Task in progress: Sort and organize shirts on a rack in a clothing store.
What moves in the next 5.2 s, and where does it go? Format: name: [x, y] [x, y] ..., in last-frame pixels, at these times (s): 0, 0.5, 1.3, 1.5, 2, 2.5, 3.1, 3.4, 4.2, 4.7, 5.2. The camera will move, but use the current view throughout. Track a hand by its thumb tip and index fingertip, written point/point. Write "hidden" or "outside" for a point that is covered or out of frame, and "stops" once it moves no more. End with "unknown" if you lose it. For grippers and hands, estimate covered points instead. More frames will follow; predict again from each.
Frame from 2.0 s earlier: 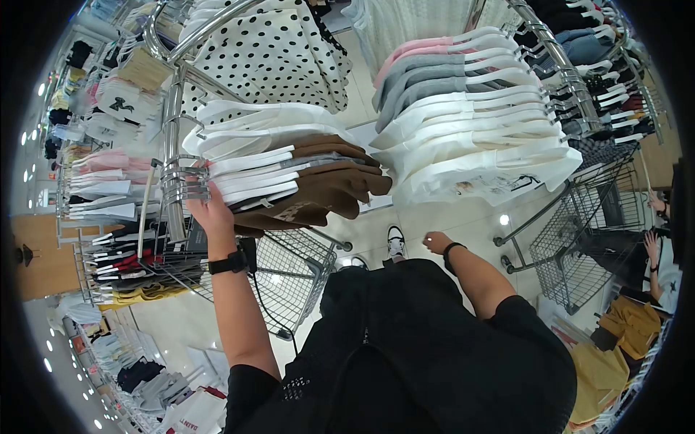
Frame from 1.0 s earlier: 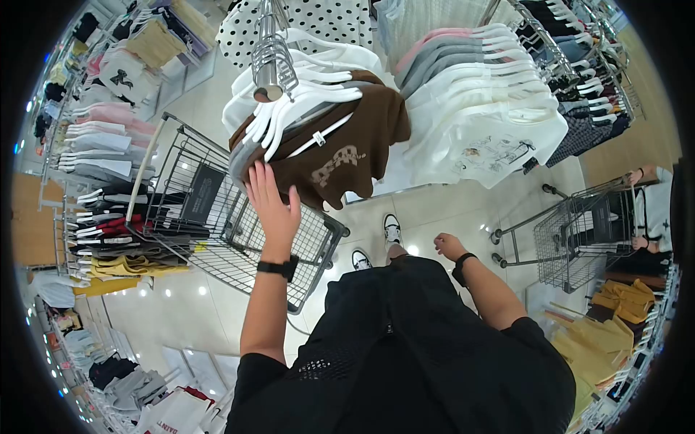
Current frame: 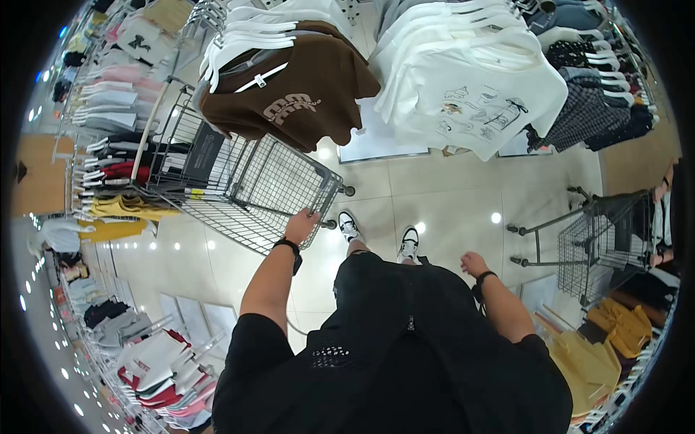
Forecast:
brown T-shirt with large logo: [288, 103] [288, 103] [288, 103] [288, 103] [288, 103] [288, 103] [277, 114] [290, 108] [356, 132] [348, 172] [379, 185]
white hanger: [244, 52] [244, 52] [244, 52] [244, 52] hidden hidden [231, 65] [241, 55] [365, 106] [394, 176] [426, 184]
metal shopping cart: [244, 179] [253, 184] [248, 181] [246, 180] [251, 182] [245, 183] [241, 173] [242, 170] [239, 176] [229, 177] [242, 174]
left hand: [318, 213]/[310, 209] [333, 221]/[330, 222] [331, 219]/[329, 218] [332, 218]/[329, 217] [337, 207]/[334, 208] [335, 205]/[332, 205] [335, 203]/[334, 205] [335, 206]/[333, 206] [327, 212]/[323, 212] [337, 211]/[324, 200] [341, 209]/[335, 205]
right hand: [460, 254]/[459, 257] [459, 235]/[459, 239] [419, 239]/[424, 239] [415, 221]/[420, 221] [338, 62]/[343, 49] [295, 76]/[287, 49] [270, 94]/[277, 80] [280, 74]/[290, 64] [422, 143]/[437, 148] [440, 184]/[448, 172] [464, 193]/[471, 183]

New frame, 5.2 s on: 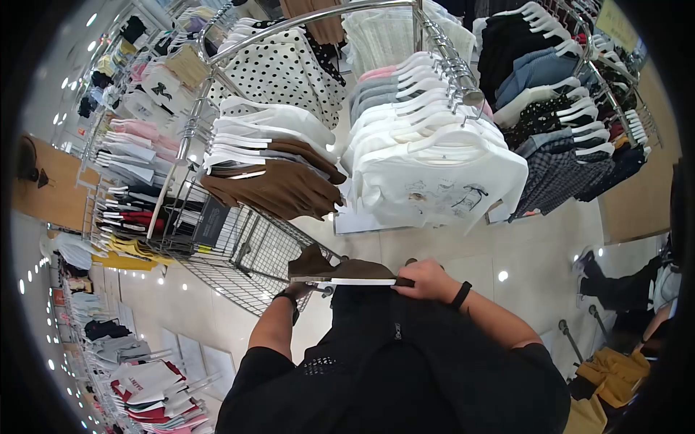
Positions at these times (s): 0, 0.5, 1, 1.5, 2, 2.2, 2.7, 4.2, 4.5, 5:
brown T-shirt with large logo: [342, 270] [333, 277] [321, 284] [327, 266] [369, 236] [369, 234] [359, 230] [324, 223] [314, 228] [311, 231]
white hanger: [356, 282] [342, 282] [340, 284] [355, 249] [378, 221] [378, 218] [373, 218] [345, 190] [335, 191] [336, 193]
left hand: [318, 284]/[314, 279] [317, 288]/[312, 278] [317, 297]/[306, 281] [317, 296]/[301, 281] [314, 297]/[302, 284] [314, 298]/[302, 285] [313, 297]/[303, 285] [313, 283]/[310, 283] stops
right hand: [397, 286]/[404, 278] [387, 292]/[396, 283] [384, 291]/[393, 283] [397, 273]/[407, 271] [412, 254]/[423, 257] [410, 254]/[421, 256] [408, 252]/[419, 253] [362, 238]/[377, 248] [350, 240]/[365, 251] [351, 247]/[367, 259]

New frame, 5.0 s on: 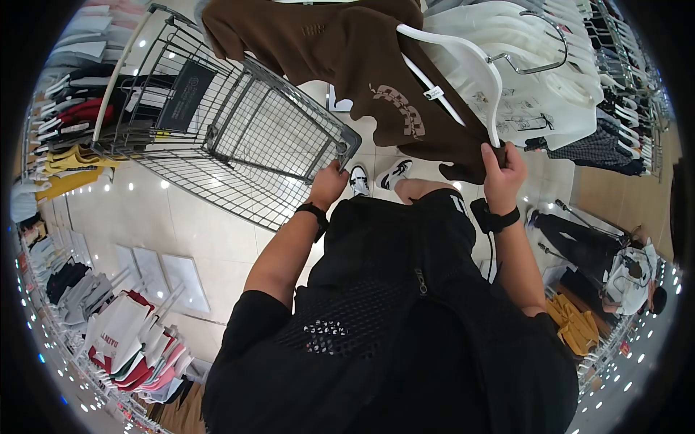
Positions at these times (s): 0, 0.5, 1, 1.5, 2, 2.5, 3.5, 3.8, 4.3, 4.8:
brown T-shirt with large logo: [404, 103] [414, 100] [416, 111] [423, 135] [421, 154] [425, 161] [417, 142] [431, 145] [462, 110] [462, 85]
white hanger: [465, 67] [463, 70] [454, 81] [447, 115] [434, 142] [445, 157] [461, 151] [468, 145] [464, 125] [477, 100]
left hand: [345, 169]/[338, 166] [344, 169]/[337, 167] [343, 170]/[336, 169] [315, 119]/[313, 110] [388, 129]/[387, 123] [408, 144]/[404, 135] [404, 145]/[403, 128] [420, 138]/[419, 122] [445, 112]/[443, 101] [456, 95]/[454, 79]
right hand: [482, 141]/[499, 161] [483, 139]/[496, 155] [480, 150]/[491, 160] [495, 160]/[509, 165] [489, 165]/[500, 167] [454, 150]/[462, 153] [485, 141]/[489, 151] [489, 130]/[493, 137] [495, 106]/[500, 115] [514, 85]/[511, 87]

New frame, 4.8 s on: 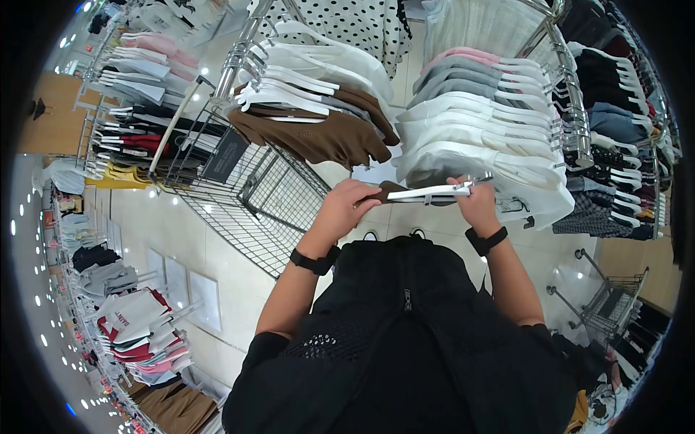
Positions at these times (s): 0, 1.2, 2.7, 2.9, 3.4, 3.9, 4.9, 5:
brown T-shirt with large logo: [391, 191] [358, 229] [320, 252] [339, 244] [368, 248] [361, 257] [325, 237] [325, 238]
white hanger: [431, 193] [384, 196] [289, 115] [289, 115] [289, 115] [263, 153] [264, 139] [263, 142]
bunch of brown and gray shirts on hangers: [309, 128] [309, 128] [309, 128] [309, 128] [302, 128] [283, 164] [289, 135] [289, 138]
dark brown shirt with small emblem: [367, 109] [367, 109] [367, 109] [367, 109] [367, 109] [367, 109] [324, 124] [329, 120]
left hand: [378, 202]/[377, 189] [331, 237]/[332, 239] [310, 265]/[313, 265] [336, 263]/[336, 264] [348, 267]/[347, 267] [348, 277]/[347, 277] [300, 185]/[296, 188] [297, 187]/[293, 190]
right hand: [451, 183]/[452, 183] [415, 166]/[415, 174] [367, 201]/[369, 194] [378, 226]/[378, 215] [365, 121]/[356, 117] [314, 177]/[303, 162] [358, 122]/[352, 96] [365, 113]/[364, 87]

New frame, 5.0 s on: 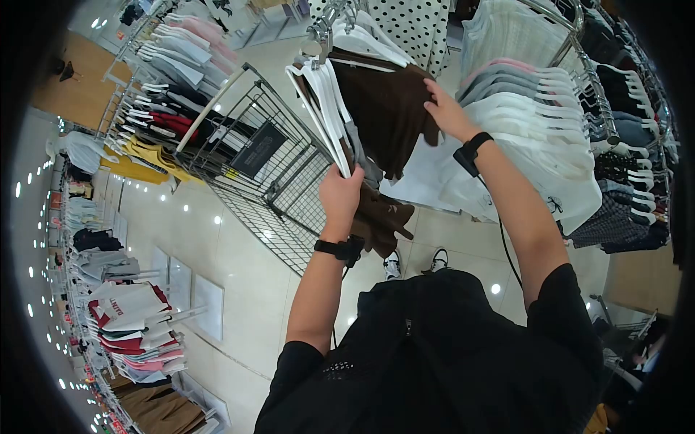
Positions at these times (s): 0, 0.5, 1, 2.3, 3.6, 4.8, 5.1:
brown T-shirt with large logo: [380, 220] [380, 222] [372, 222] [402, 240] [491, 261] [437, 306] [446, 261]
white hanger: [320, 119] [329, 123] [318, 123] [350, 94] stops
bunch of brown and gray shirts on hangers: [342, 125] [345, 126] [364, 129] stops
dark brown shirt with small emblem: [388, 109] [386, 107] [411, 96] stops
left hand: [358, 162]/[350, 168] [367, 165]/[358, 169] [350, 177]/[347, 182] [358, 243]/[354, 230] [442, 267]/[431, 249] [443, 326]/[453, 304] [401, 291]/[422, 290]
right hand: [426, 102]/[425, 79] [419, 102]/[420, 96] [434, 211]/[434, 208] [458, 203]/[458, 197] [585, 220]/[581, 225] [474, 315]/[467, 305] [505, 203]/[500, 197]

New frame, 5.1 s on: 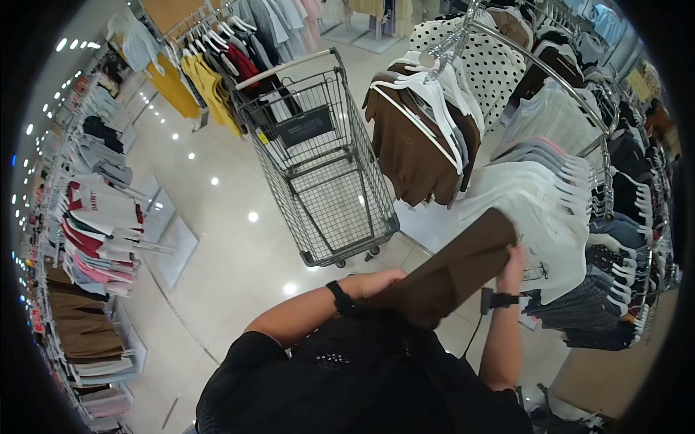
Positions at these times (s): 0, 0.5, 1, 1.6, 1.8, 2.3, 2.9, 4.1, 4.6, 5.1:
brown T-shirt with large logo: [445, 277] [296, 208] [289, 189] [293, 200] stops
white hanger: [421, 111] [421, 111] [421, 111] [421, 111] [410, 121] [403, 120] [401, 116] [409, 106] stops
bunch of brown and gray shirts on hangers: [415, 146] [415, 146] [415, 146] [415, 146] [410, 138] [403, 132] [411, 132] [415, 140] stops
dark brown shirt with small emblem: [467, 132] [467, 132] [467, 132] [467, 132] [467, 132] [443, 133] [463, 133] [484, 121] [466, 125] [444, 103]
left hand: [410, 280]/[424, 289] [283, 198]/[296, 181] [297, 200]/[295, 195] [330, 200]/[332, 194] [393, 181]/[390, 166] [426, 157]/[417, 153] [421, 160]/[411, 153] [450, 193]/[440, 158] [433, 217]/[432, 202] [400, 229]/[397, 224]
right hand: [509, 244]/[507, 238] [423, 314]/[424, 314] [415, 304]/[416, 305] [476, 171]/[474, 166] [446, 158]/[442, 154] [464, 132]/[470, 122] [498, 109]/[498, 104] [493, 110]/[492, 104] [487, 113]/[486, 107] [482, 127]/[482, 117]

